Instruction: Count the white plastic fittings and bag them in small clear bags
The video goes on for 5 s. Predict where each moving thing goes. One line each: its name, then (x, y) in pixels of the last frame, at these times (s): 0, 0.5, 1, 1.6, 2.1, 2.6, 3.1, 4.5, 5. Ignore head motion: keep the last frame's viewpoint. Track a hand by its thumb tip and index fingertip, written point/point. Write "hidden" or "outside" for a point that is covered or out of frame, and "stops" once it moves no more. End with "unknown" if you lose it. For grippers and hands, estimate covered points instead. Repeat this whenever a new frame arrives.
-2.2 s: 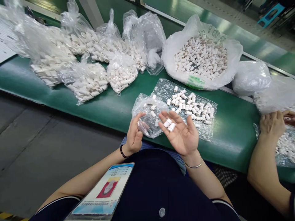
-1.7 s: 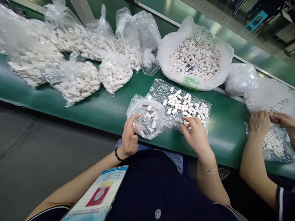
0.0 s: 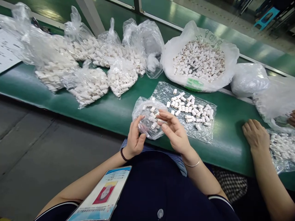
small clear bag of white fittings: (149, 118) (153, 118) (155, 119) (156, 118) (153, 117) (155, 119) stops
handful of white plastic fittings: hidden hidden (183, 119) (192, 118) hidden hidden hidden hidden hidden
left hand: (145, 135)/(141, 116) (149, 134)/(145, 117) (150, 134)/(148, 118) (151, 134)/(149, 119) (152, 134)/(148, 119) (153, 134)/(150, 120) (154, 134)/(152, 119) (154, 136)/(150, 121) (152, 135)/(149, 120)
right hand: (163, 124)/(160, 114) (183, 119)/(183, 115) (183, 120)/(182, 117) (201, 114)/(193, 113) (152, 126)/(155, 109) (192, 121)/(191, 118) (191, 118)/(189, 114) (184, 119)/(182, 115) (178, 117)/(176, 112)

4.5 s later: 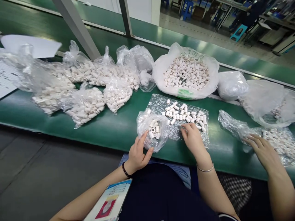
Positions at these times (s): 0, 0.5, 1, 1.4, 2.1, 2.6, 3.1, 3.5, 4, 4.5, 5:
handful of white plastic fittings: hidden hidden hidden hidden hidden (168, 110) (178, 118) (169, 128) hidden hidden hidden
left hand: (152, 147)/(146, 133) (150, 147)/(146, 132) (148, 146)/(143, 131) (149, 147)/(145, 131) (143, 142)/(137, 127) (143, 140)/(137, 125) (144, 141)/(137, 125) (145, 140)/(138, 125) (144, 140)/(137, 125) (143, 140)/(137, 125) (146, 142)/(138, 125)
right hand: (180, 126)/(177, 123) (173, 126)/(171, 122) (180, 126)/(178, 123) (195, 130)/(195, 127) (158, 127)/(155, 122) (166, 117)/(165, 113) (177, 111)/(174, 112) (170, 122)/(164, 119) (167, 122)/(164, 117) (163, 115)/(160, 112) (172, 116)/(170, 114)

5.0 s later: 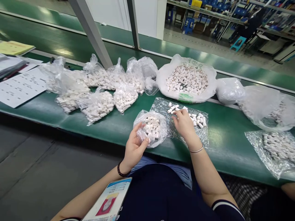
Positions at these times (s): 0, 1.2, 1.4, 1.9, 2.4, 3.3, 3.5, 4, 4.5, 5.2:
handful of white plastic fittings: hidden hidden hidden (180, 121) (164, 125) hidden hidden hidden hidden hidden
right hand: (172, 117)/(171, 115) (168, 120)/(163, 116) (165, 122)/(163, 118) (178, 124)/(179, 120) (162, 130)/(161, 122) (158, 126)/(154, 122) (171, 112)/(169, 109) (169, 113)/(166, 110) (155, 123)/(153, 117) (158, 120)/(157, 114)

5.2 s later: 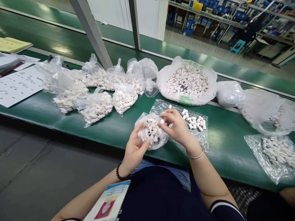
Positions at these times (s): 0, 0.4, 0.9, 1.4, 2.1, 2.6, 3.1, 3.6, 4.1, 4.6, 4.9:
right hand: (158, 124)/(158, 117) (179, 114)/(180, 110) (162, 125)/(159, 120) (184, 118)/(182, 116) (170, 121)/(170, 116) (184, 120)/(183, 118) (163, 130)/(161, 121) (177, 128)/(176, 128) (183, 123)/(184, 119) (179, 125)/(177, 122) (174, 126)/(172, 120)

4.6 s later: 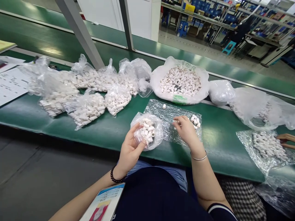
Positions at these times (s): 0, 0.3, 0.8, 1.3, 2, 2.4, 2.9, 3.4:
right hand: (173, 123)/(171, 121) (167, 125)/(166, 119) (188, 122)/(185, 117) (155, 132)/(152, 124) (198, 125)/(198, 120) (167, 128)/(165, 119) (193, 120)/(192, 116) (155, 129)/(150, 122)

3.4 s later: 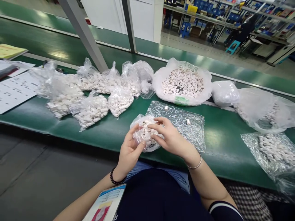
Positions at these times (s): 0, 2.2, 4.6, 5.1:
small clear bag of white fittings: (146, 133) (158, 165) (172, 119) (175, 128)
left hand: (145, 139)/(138, 124) (125, 116)/(127, 112) unknown
right hand: (157, 131)/(152, 124) (159, 145)/(168, 132) (197, 122)/(211, 103) (216, 87)/(198, 83)

